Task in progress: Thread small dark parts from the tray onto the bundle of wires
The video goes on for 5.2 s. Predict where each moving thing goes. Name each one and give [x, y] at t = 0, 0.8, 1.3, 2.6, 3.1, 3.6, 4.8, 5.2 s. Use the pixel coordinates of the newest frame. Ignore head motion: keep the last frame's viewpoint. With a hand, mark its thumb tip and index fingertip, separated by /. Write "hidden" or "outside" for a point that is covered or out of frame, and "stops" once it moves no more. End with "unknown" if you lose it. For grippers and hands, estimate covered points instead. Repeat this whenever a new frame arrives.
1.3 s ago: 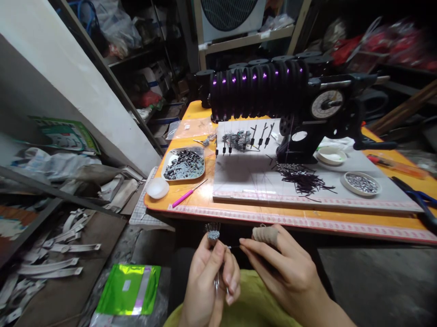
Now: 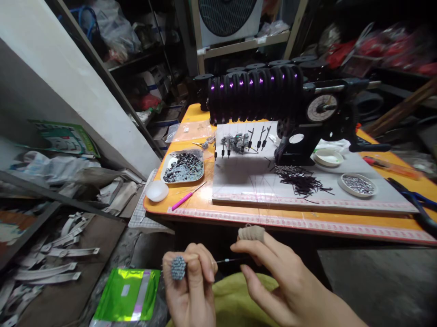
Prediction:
bundle of dark wires with gray-blue tips: [178, 268] [202, 258] [211, 250] [208, 250] [218, 251] [169, 247] [201, 255] [201, 256]
left hand: [193, 256]/[199, 274] [217, 258]/[218, 261] [226, 256]/[227, 272] [218, 247]/[218, 263] [224, 249]/[225, 265] [187, 236]/[188, 251] [212, 248]/[213, 267] [212, 248]/[212, 267]
right hand: [250, 265]/[233, 251] [257, 260]/[251, 275] [253, 271]/[235, 262] [247, 249]/[236, 248] [245, 253]/[233, 252] [261, 250]/[256, 254] [246, 251]/[239, 255] [247, 254]/[240, 258]

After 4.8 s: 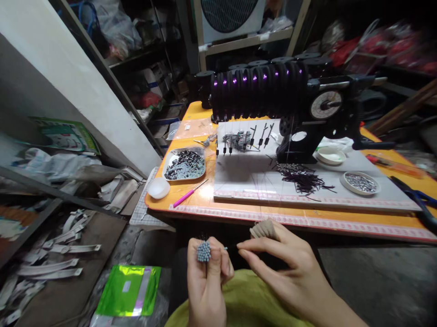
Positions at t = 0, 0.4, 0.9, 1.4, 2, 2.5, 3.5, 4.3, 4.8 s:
bundle of dark wires with gray-blue tips: [203, 252] [203, 253] [216, 255] [182, 241] [222, 243] [212, 244] [212, 250] [217, 249] [178, 284]
left hand: [214, 244]/[215, 263] [214, 245]/[215, 263] [223, 249]/[223, 267] [193, 235]/[191, 242] [232, 244]/[232, 255] [223, 245]/[225, 257] [221, 247]/[224, 264] [223, 247]/[225, 262] [195, 274]/[201, 276]
right hand: [248, 248]/[241, 252] [249, 251]/[242, 254] [245, 252]/[236, 250] [259, 251]/[255, 261] [242, 241]/[233, 243] [243, 251]/[235, 253] [245, 251]/[239, 255] [245, 256]/[240, 260] [249, 253]/[238, 252]

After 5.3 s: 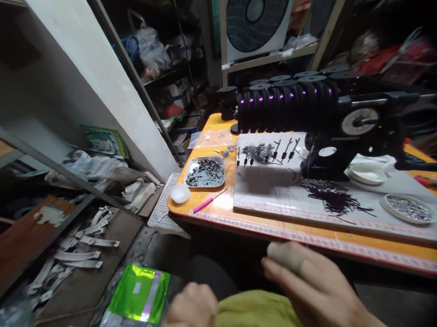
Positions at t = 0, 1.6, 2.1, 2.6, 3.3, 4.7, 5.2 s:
bundle of dark wires with gray-blue tips: hidden [182, 162] [193, 164] [221, 215] [220, 247] hidden hidden
left hand: [188, 315]/outside [185, 165]/[193, 167] [201, 167]/[200, 164] [238, 215]/[235, 213] [243, 256]/[240, 254] unknown

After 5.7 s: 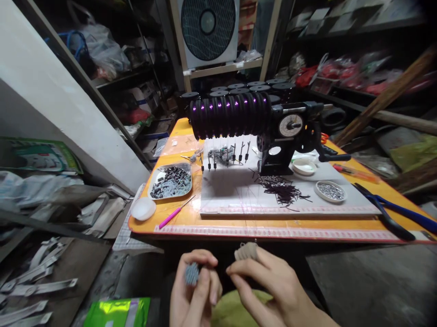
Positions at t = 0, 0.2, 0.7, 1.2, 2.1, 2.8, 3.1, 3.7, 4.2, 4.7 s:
bundle of dark wires with gray-blue tips: hidden [207, 264] [212, 270] [206, 282] [217, 282] [196, 264] [211, 269] [214, 277] [192, 282] [198, 290]
right hand: [242, 272]/[230, 278] [237, 260]/[227, 263] [226, 268]/[214, 268] [236, 274]/[225, 278] [232, 275]/[222, 276] [242, 269]/[241, 279] [226, 261]/[219, 265] [225, 271]/[216, 274] [231, 270]/[223, 276] [231, 275]/[226, 283]

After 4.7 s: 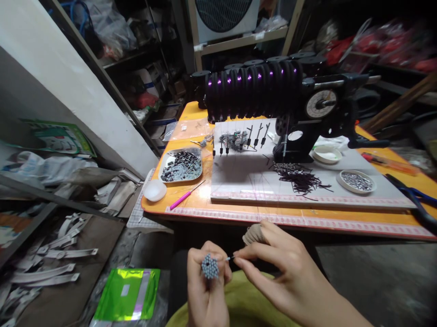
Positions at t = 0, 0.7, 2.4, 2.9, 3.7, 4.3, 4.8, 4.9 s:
bundle of dark wires with gray-blue tips: [210, 267] [209, 240] [204, 253] [184, 201] [168, 156] [184, 153] [187, 153] [188, 153]
left hand: [216, 256]/[220, 268] [222, 244]/[222, 255] [224, 252]/[232, 260] unknown
right hand: [243, 256]/[238, 263] [246, 248]/[238, 250] [254, 257]/[243, 269] [278, 167]/[256, 172] [185, 165]/[186, 158] [183, 159]/[186, 155] [185, 159]/[186, 161] [185, 158]/[185, 162]

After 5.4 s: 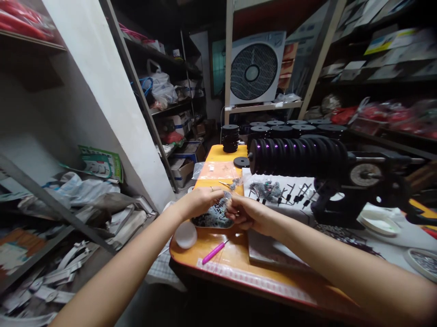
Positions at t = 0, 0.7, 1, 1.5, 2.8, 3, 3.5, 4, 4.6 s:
bundle of dark wires with gray-blue tips: [226, 199] [214, 196] [203, 183] [230, 245] [252, 293] [249, 292] [265, 312] [267, 315] [270, 314]
left hand: [222, 202]/[225, 202] [220, 199]/[222, 194] [211, 184]/[218, 189] [247, 244]/[256, 245] [280, 298]/[280, 312] [277, 296]/[275, 308] [298, 314]/outside [309, 323]/outside outside
right hand: [219, 203]/[215, 205] [259, 255]/[258, 269] [268, 252]/[264, 267] [292, 283]/[288, 288] [297, 308]/[292, 315] [304, 313]/[295, 310] [303, 311]/[298, 289] [304, 320]/[308, 317] [307, 315]/[300, 319]

